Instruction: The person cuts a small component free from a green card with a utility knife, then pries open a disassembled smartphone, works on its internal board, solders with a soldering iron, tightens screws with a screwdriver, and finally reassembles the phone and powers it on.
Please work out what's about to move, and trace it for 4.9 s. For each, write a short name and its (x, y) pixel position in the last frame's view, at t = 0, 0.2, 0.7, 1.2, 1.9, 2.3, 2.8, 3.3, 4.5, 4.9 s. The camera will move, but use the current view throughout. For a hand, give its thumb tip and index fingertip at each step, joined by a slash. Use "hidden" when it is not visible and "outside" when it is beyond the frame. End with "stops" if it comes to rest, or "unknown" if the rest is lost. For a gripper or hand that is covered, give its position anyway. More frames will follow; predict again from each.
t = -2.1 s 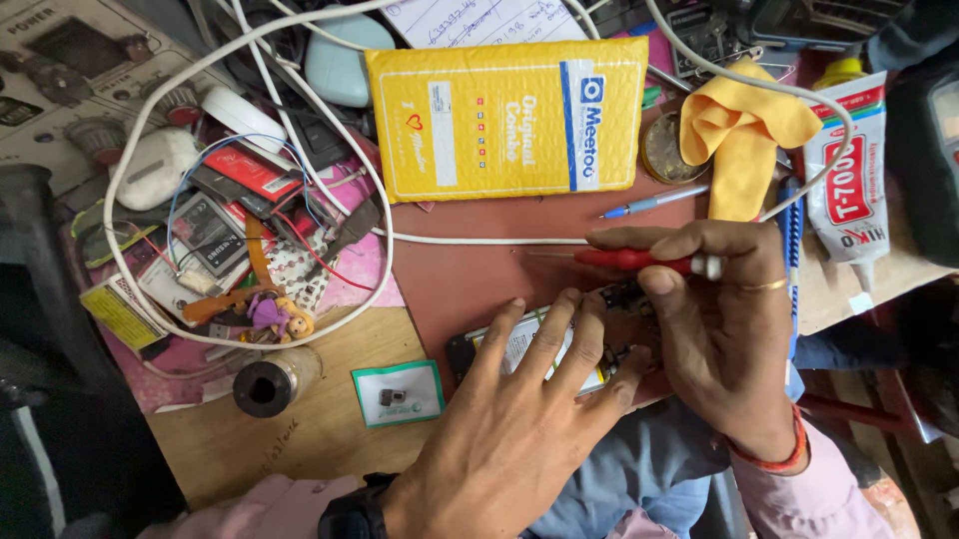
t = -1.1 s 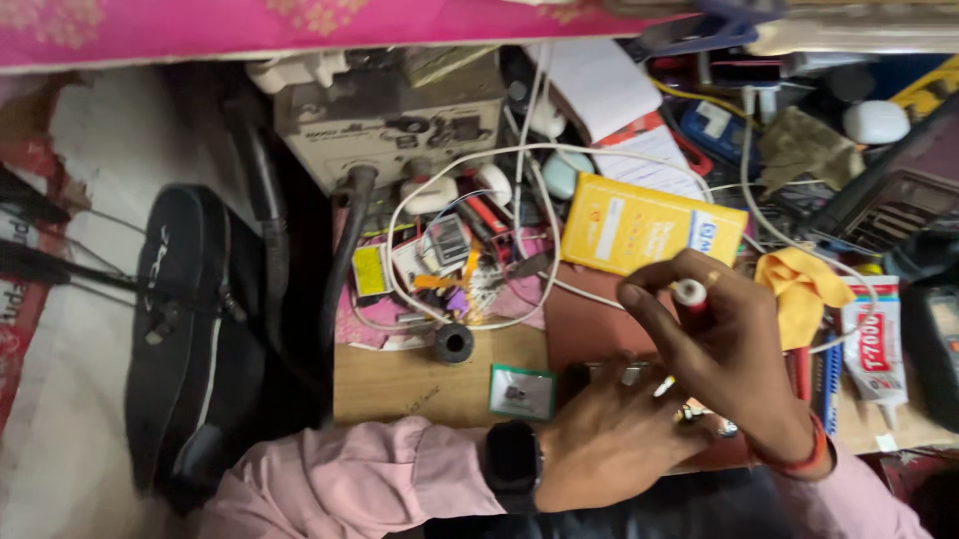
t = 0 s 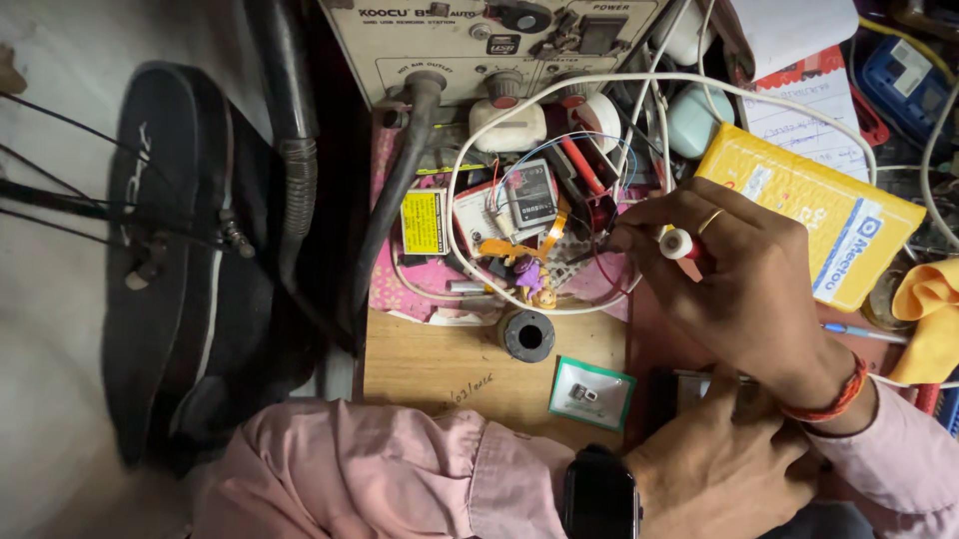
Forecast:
red screwdriver with white cap: (680, 250) (687, 247) (676, 196) (693, 127) (639, 133) (772, 310) (830, 373) (835, 401) outside outside
disassembled smartphone: (727, 398) (729, 403) (730, 416) (741, 430) (741, 431) (735, 429) (711, 444) (703, 449) (661, 415) (662, 413)
left hand: (778, 492)/(782, 459) (780, 504)/(783, 469) (790, 528)/(774, 494) (796, 516)/(778, 473) (792, 510)/(768, 477) (776, 528)/(785, 464) outside/(789, 453) outside/(778, 462) (695, 515)/(745, 462) (706, 511)/(746, 465)
right hand: (635, 242)/(631, 222) (636, 235)/(640, 214) (625, 189)/(632, 173) (675, 101)/(671, 72) (666, 88)/(657, 48) (738, 317)/(727, 275) (760, 364)/(749, 340) (766, 383)/(759, 352) outside outside/(781, 533)

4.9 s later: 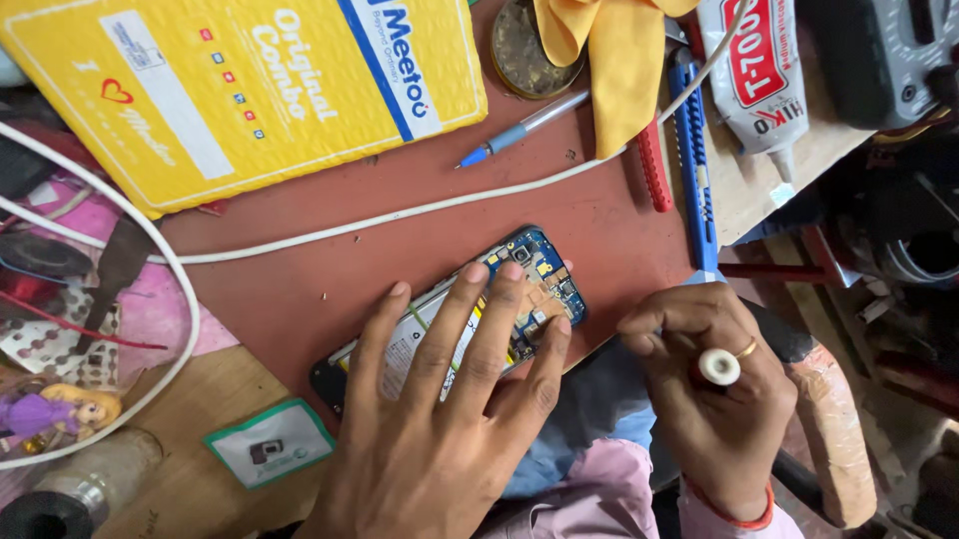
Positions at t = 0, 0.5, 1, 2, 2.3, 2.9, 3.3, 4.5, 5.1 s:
red screwdriver with white cap: (715, 368) (670, 355) (685, 358) (690, 347) (688, 350) (699, 359) (787, 384) (753, 340) (755, 356)
right hand: (638, 343)/(642, 323) (604, 336)/(606, 315) (613, 340)/(611, 316) (611, 330)/(621, 316) (607, 323)/(619, 315) (600, 339)/(613, 311) (699, 327)/(765, 333) (713, 341)/(810, 304) (669, 346)/(657, 298)

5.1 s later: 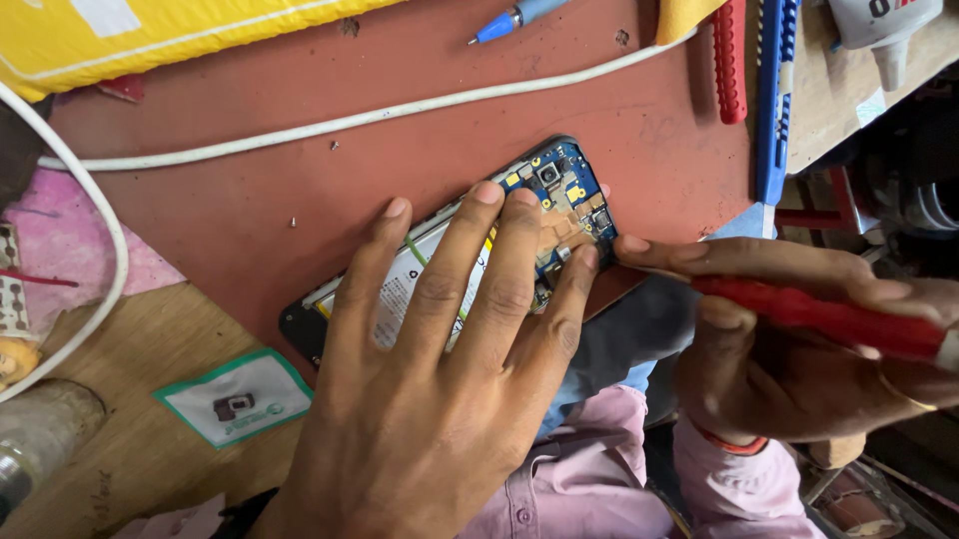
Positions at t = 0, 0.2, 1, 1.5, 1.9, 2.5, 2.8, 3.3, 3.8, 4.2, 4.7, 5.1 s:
red screwdriver with white cap: (787, 305) (768, 310) (767, 300) (761, 304) (760, 296) (755, 295) (763, 300) (768, 291) (754, 295) (800, 286) (886, 246) (782, 186)
disassembled smartphone: (450, 255) (449, 255) (456, 247) (456, 245) (452, 247) (456, 246) (456, 246) (456, 247) (453, 249) (449, 251) (474, 254) (463, 267)
left hand: (556, 326)/(572, 250) (552, 332)/(571, 248) (553, 329)/(567, 235) (554, 323)/(568, 236) (550, 327)/(567, 237) (550, 328)/(573, 236) (551, 332)/(574, 240) (557, 337)/(578, 239) (554, 334)/(576, 241) (524, 331)/(565, 245) (500, 332)/(492, 170) (474, 316)/(453, 185)
right hand: (690, 291)/(680, 239) (682, 294)/(662, 250) (707, 285)/(718, 225) (719, 288)/(745, 234) (726, 285)/(762, 239) (739, 284)/(789, 250) (750, 286)/(810, 261) (772, 287)/(846, 275) (776, 292)/(855, 290) (905, 325)/(915, 318) (900, 287)/(918, 264) (760, 218)/(816, 230)

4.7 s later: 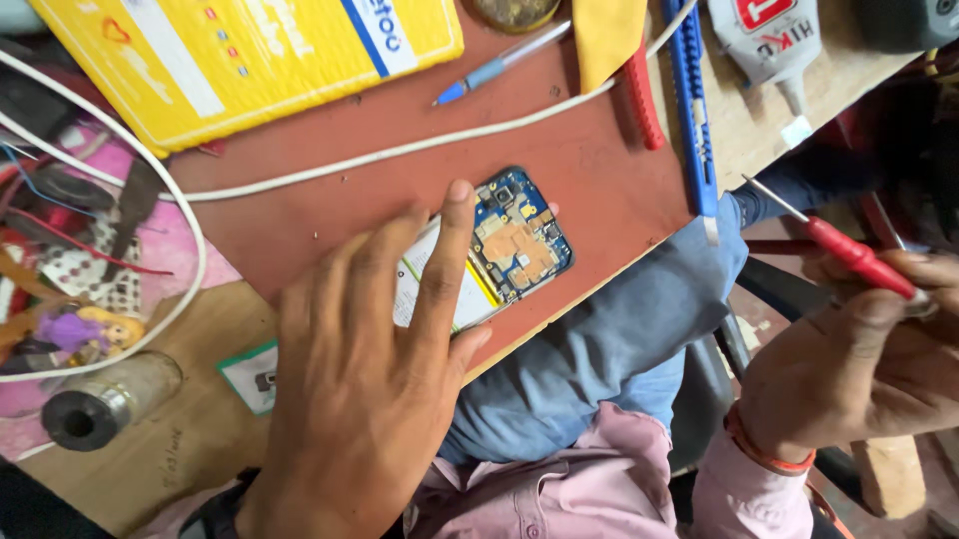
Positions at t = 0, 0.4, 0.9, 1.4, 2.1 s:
red screwdriver with white cap: (847, 250) (718, 195) (526, 187) stops
disassembled smartphone: (462, 264) (457, 277) (440, 285) (385, 220) (422, 252)
left hand: (494, 337)/(466, 192) (472, 323)/(443, 207) (486, 291)/(361, 253) (458, 262)/(300, 127) (403, 439)/(475, 163)
right hand: (885, 293)/(908, 273) (732, 232)/(782, 239) (545, 264)/(546, 229) (466, 298)/(464, 222) (489, 250)/(449, 194)

